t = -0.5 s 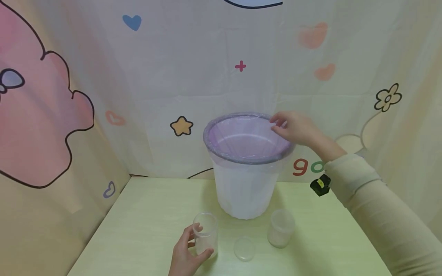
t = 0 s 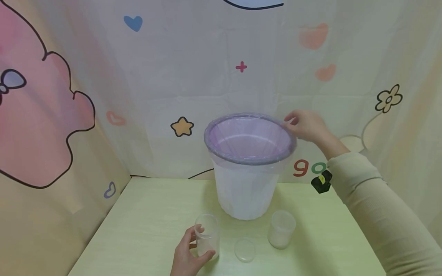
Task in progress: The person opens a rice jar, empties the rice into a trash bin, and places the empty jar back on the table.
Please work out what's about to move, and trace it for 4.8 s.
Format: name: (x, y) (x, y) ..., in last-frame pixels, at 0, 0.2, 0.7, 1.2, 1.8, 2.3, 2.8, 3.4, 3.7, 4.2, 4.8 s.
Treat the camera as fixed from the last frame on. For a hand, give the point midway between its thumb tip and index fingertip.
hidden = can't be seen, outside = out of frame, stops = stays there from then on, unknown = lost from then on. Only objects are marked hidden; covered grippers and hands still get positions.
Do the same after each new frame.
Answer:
clear plastic rice jar without lid: (207, 236) (207, 236) (207, 237) (207, 238) (207, 238) (206, 233) (204, 220) (199, 207) (194, 200) (188, 189) (182, 173)
left hand: (211, 232) (211, 231) (210, 232) (210, 233) (210, 233) (210, 228) (208, 218) (202, 206) (198, 199) (193, 190) (185, 174)
right hand: (282, 124) (285, 125) (291, 130) (289, 136) stops

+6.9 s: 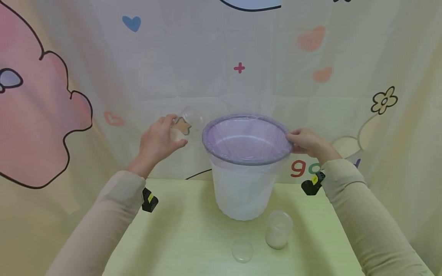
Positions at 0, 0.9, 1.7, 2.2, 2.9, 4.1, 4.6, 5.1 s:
clear plastic rice jar without lid: (185, 126) (200, 116) (211, 113) (213, 114) (212, 119) stops
left hand: (186, 130) (199, 121) (210, 117) (212, 119) stops

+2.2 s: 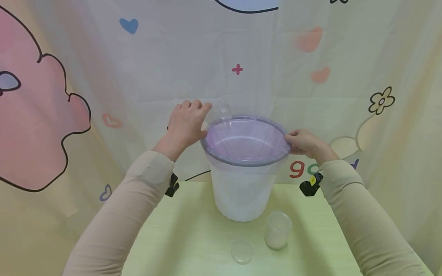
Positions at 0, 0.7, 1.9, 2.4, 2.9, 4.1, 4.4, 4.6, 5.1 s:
clear plastic rice jar without lid: (211, 116) (210, 120) (211, 124) stops

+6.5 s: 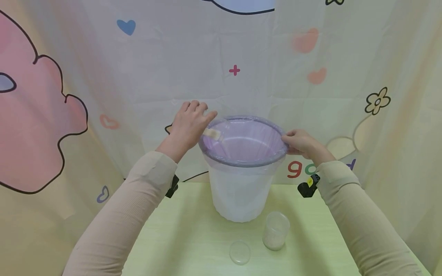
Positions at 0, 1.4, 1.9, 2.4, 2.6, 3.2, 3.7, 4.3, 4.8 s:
clear plastic rice jar without lid: (209, 125) (210, 125) (212, 127) (214, 128) (214, 128) (215, 127) (214, 126) (215, 124) (218, 124)
left hand: (209, 121) (211, 122) (212, 124) (213, 125) (212, 125) (214, 125) (216, 123) stops

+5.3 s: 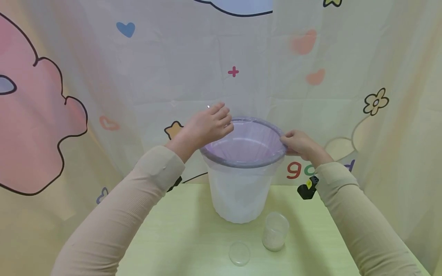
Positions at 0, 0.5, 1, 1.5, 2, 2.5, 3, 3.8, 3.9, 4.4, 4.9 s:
left hand: (220, 127) (221, 130) (222, 128) (223, 127) (226, 127) (228, 126) (231, 121) (231, 117) (231, 117) (231, 113) (231, 111)

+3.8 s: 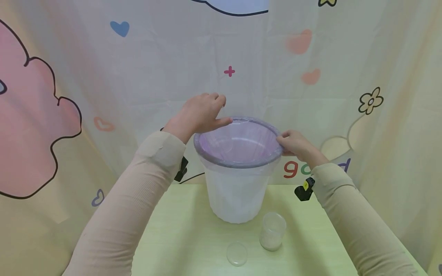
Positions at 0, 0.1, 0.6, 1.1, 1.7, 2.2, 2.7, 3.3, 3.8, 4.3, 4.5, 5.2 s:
clear plastic rice jar without lid: (216, 127) (216, 127) (216, 125) (215, 123) (212, 123) (205, 125) (199, 127) (178, 133) (170, 150) (163, 169) (162, 177) (165, 198)
left hand: (227, 117) (227, 117) (228, 113) (227, 111) (220, 112) (204, 114) (194, 121) (179, 139) (171, 154) (167, 173) (167, 180) (172, 200)
right hand: (276, 139) (276, 139) (276, 139) (276, 139) (276, 139) (275, 139) (276, 139) (275, 137) (279, 138) (280, 154) (277, 162) (261, 185)

